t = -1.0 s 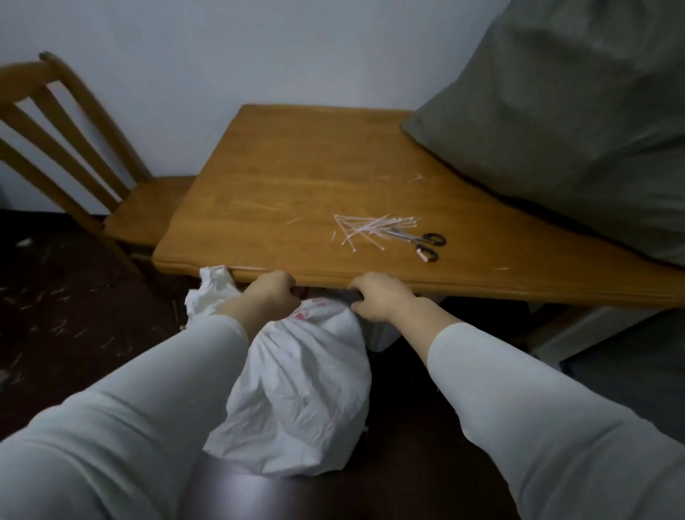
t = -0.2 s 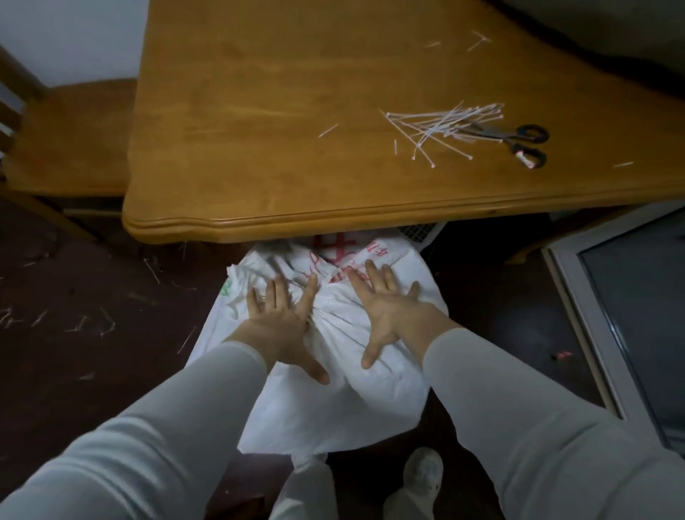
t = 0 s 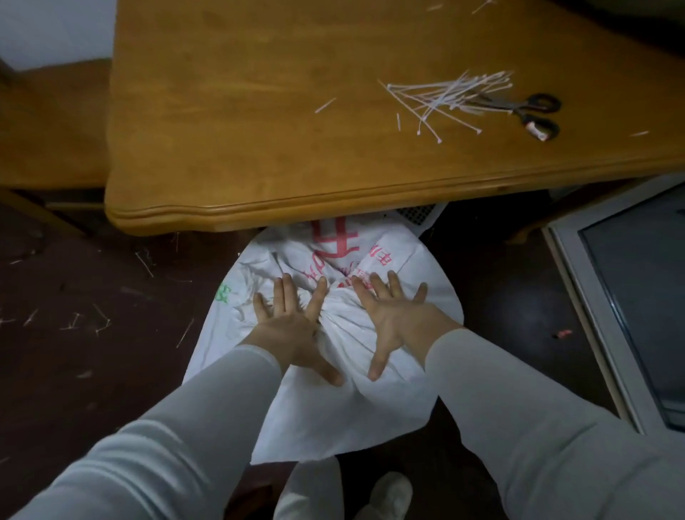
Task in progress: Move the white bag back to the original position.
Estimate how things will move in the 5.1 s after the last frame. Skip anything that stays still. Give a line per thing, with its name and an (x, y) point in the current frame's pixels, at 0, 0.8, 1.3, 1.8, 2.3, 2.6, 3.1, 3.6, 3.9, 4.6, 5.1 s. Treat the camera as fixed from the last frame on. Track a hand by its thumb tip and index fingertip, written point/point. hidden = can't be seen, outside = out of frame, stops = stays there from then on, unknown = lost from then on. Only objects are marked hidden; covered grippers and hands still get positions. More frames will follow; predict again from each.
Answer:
white woven sack: (332, 345) (356, 397) outside hidden hidden hidden hidden hidden hidden outside outside
left hand: (340, 383)/(321, 276) (335, 363)/(360, 317) (663, 474)/(656, 405) unknown
right hand: (378, 379)/(356, 278) (444, 358)/(411, 330) outside unknown

